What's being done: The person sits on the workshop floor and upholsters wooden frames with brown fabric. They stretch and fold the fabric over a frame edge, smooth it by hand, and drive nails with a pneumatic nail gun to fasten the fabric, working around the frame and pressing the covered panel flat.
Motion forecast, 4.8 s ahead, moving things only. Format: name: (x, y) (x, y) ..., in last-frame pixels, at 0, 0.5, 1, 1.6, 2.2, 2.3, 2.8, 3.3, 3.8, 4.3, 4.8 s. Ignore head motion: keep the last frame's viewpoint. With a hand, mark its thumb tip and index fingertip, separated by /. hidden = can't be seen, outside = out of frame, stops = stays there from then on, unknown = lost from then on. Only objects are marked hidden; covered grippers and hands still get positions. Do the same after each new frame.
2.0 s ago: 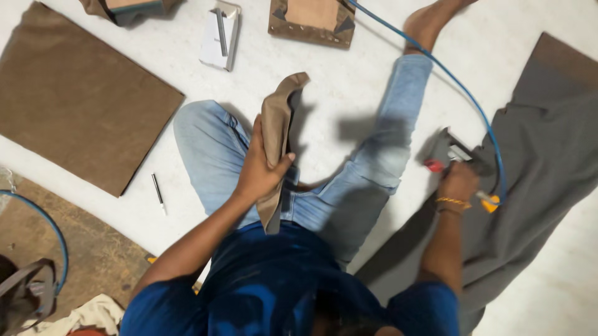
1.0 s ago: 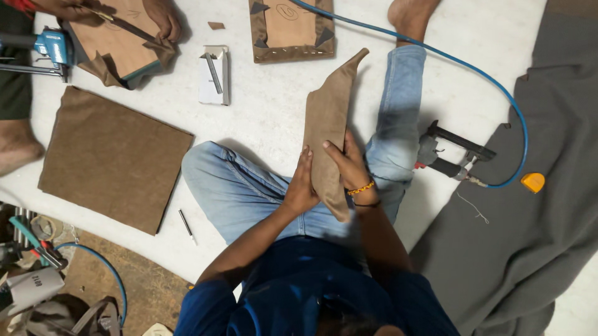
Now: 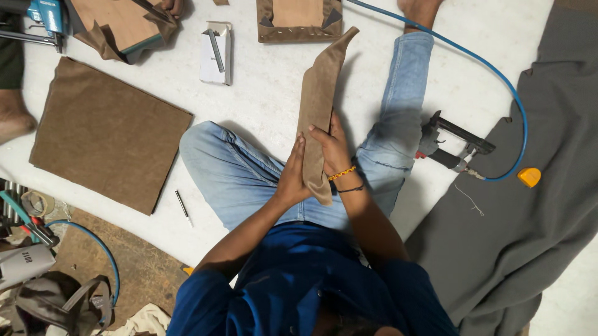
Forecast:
brown fabric-covered wooden panel: (320, 114) (317, 112) (316, 115) (314, 119) (313, 127) (308, 128) (316, 123) (308, 129) (298, 147) (294, 125) (295, 124)
left hand: (325, 183)/(301, 138) (323, 178)/(298, 135) (324, 180)/(297, 135) (303, 68)/(305, 53) (302, 66)/(317, 56) (312, 70)/(324, 58) (334, 113)/(311, 68) (302, 73)/(312, 61) (319, 96)/(322, 59) (289, 94)/(297, 59) (286, 93)/(295, 58)
right hand: (311, 130)/(318, 106) (326, 104)/(323, 97) (343, 51)/(335, 57) (335, 53)/(325, 60) (337, 77)/(325, 77) (335, 79)/(322, 80) (339, 86)/(325, 85) (334, 75)/(321, 79) (323, 70)/(315, 66) (437, 111)/(443, 118) (435, 143)/(452, 138)

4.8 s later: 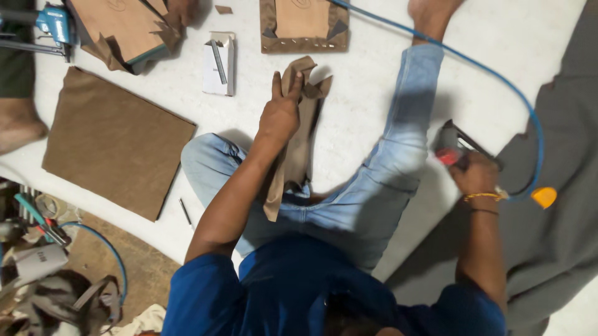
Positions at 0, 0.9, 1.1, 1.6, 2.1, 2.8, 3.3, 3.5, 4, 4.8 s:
brown fabric-covered wooden panel: (298, 138) (292, 141) (292, 139) (291, 140) (290, 137) (255, 131) (288, 130) (284, 130) (286, 132) (285, 125)
grey and red pneumatic nail gun: (464, 154) (332, 92) (331, 90) (330, 86) (328, 93) (346, 81) (344, 92) stops
left hand: (290, 106)/(299, 72) (284, 109)/(292, 87) (284, 107)/(290, 84) (281, 108)/(288, 85) (283, 106)/(290, 96) (241, 99)/(237, 53) (294, 67)/(275, 32) (295, 66)/(277, 33) (289, 91)/(271, 65) (251, 79)/(260, 73)
right hand: (444, 159)/(462, 154) (336, 110)/(334, 98) (335, 106)/(333, 91) (335, 102)/(333, 87) (334, 109)/(330, 88) (340, 94)/(333, 83) (300, 88)/(302, 83) (294, 65)/(281, 66) (294, 62)/(286, 61) (299, 49)/(285, 58)

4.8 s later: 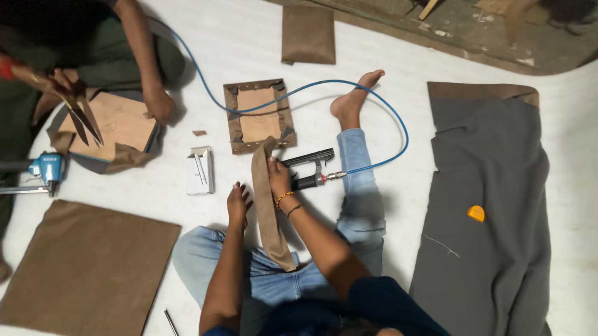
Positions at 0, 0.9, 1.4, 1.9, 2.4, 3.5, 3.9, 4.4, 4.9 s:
brown fabric-covered wooden panel: (267, 203) (273, 205) (271, 206) (267, 207) (272, 209) (264, 207) (257, 208) (253, 209) (249, 209)
grey and red pneumatic nail gun: (306, 170) (306, 170) (306, 170) (306, 170) (306, 170) (306, 170) (304, 175) (281, 157) (269, 169)
left hand: (234, 174)/(238, 171) (282, 192)/(261, 164) (280, 189)/(259, 161) (246, 167)/(253, 161) (277, 179)/(264, 157) (265, 199)/(256, 172) (249, 194)/(247, 170) (241, 194)/(240, 173) (237, 197)/(238, 182)
right hand: (269, 146)/(258, 155) (271, 147)/(261, 158) (270, 146)/(261, 155) (267, 147)/(259, 160) (269, 160)/(259, 164) (256, 162)/(251, 164) (300, 199)/(302, 183) (291, 171)/(287, 152) (280, 181)/(278, 174)

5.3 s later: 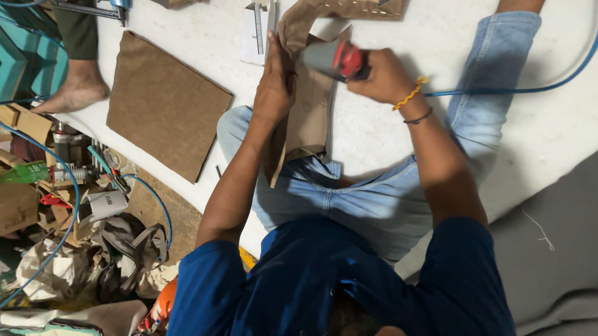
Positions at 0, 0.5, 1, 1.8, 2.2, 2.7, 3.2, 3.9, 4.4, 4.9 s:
brown fabric-covered wooden panel: (304, 101) (303, 97) (322, 99) (327, 101) (324, 105) (319, 107) (310, 105) (304, 89) (311, 95) (321, 96)
grey and red pneumatic nail gun: (338, 61) (349, 61) (390, 74) (390, 74) (390, 74) (390, 74) (390, 76) (322, 114) (318, 131) (316, 130)
left hand: (288, 75)/(267, 31) (294, 75)/(257, 35) (329, 135)/(304, 91) (307, 73)/(318, 50) (334, 128)/(335, 96) (310, 117)/(306, 84) (299, 120)/(291, 87) (290, 116)/(276, 80) (294, 127)/(272, 87) (305, 133)/(277, 92)
right hand: (352, 82)/(353, 69) (365, 74)/(364, 54) (341, 96)/(340, 92) (338, 94)/(331, 94) (332, 104)/(328, 100) (333, 105)/(328, 105) (360, 96)/(371, 86) (336, 126)/(332, 108) (330, 144)/(326, 124) (331, 143)/(318, 119)

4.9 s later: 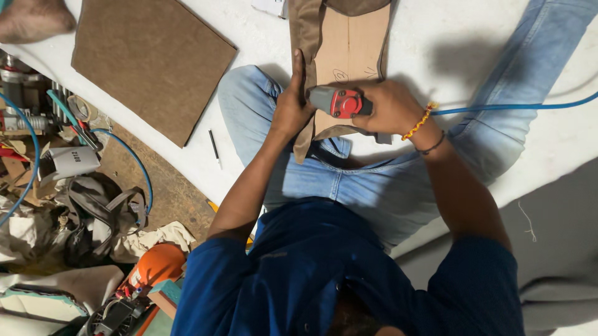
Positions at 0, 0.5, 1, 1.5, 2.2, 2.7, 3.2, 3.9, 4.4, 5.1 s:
brown fabric-covered wooden panel: (341, 61) (330, 40) (349, 49) (351, 60) (354, 64) (331, 55) (330, 58) (328, 53) (324, 50) (323, 50)
grey and red pneumatic nail gun: (344, 101) (432, 45) (433, 54) (433, 54) (433, 54) (433, 54) (431, 55) (360, 91) (360, 92) (360, 73)
left hand: (315, 102)/(292, 50) (324, 62)/(294, 8) (344, 74)/(330, 40) (327, 63)/(334, 34) (338, 76)/(340, 37) (325, 82)/(326, 42) (312, 75)/(306, 29) (300, 85)/(297, 29) (306, 96)/(288, 27) (313, 93)/(288, 26)
right hand: (351, 118)/(340, 88) (420, 61)/(421, 57) (368, 62)/(351, 70) (362, 79)/(351, 77) (362, 88)/(350, 84) (330, 73)/(323, 72) (412, 72)/(416, 59) (359, 106)/(356, 85) (357, 105)/(355, 83) (366, 85)/(372, 63)

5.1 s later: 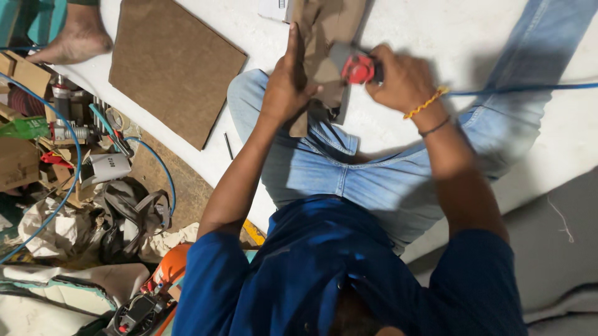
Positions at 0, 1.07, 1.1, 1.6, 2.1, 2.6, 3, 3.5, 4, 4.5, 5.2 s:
brown fabric-covered wooden panel: (324, 49) (347, 57) (347, 59) (341, 66) (337, 65) (333, 56) (331, 47) (328, 38) (325, 36) (324, 26) (290, 14)
grey and red pneumatic nail gun: (359, 65) (434, 38) (434, 38) (434, 38) (434, 38) (434, 38) (438, 36) (346, 96) (336, 103) (375, 60) (449, 40)
left hand: (317, 91)/(289, 27) (354, 78)/(334, 27) (353, 79)/(333, 28) (315, 56)/(329, 33) (324, 83)/(314, 50) (325, 103)/(305, 76) (319, 94)/(299, 67) (307, 82)/(288, 55) (312, 81)/(285, 56) (308, 82)/(286, 56) (257, 93)/(262, 48)
right hand: (368, 79)/(373, 58) (356, 90)/(349, 96) (356, 90)/(350, 97) (349, 90)/(340, 91) (342, 93)/(335, 94) (332, 86)/(332, 93) (425, 65)/(429, 57) (359, 111)/(360, 88) (349, 121)/(350, 102) (385, 78)/(389, 60) (385, 41)/(374, 37)

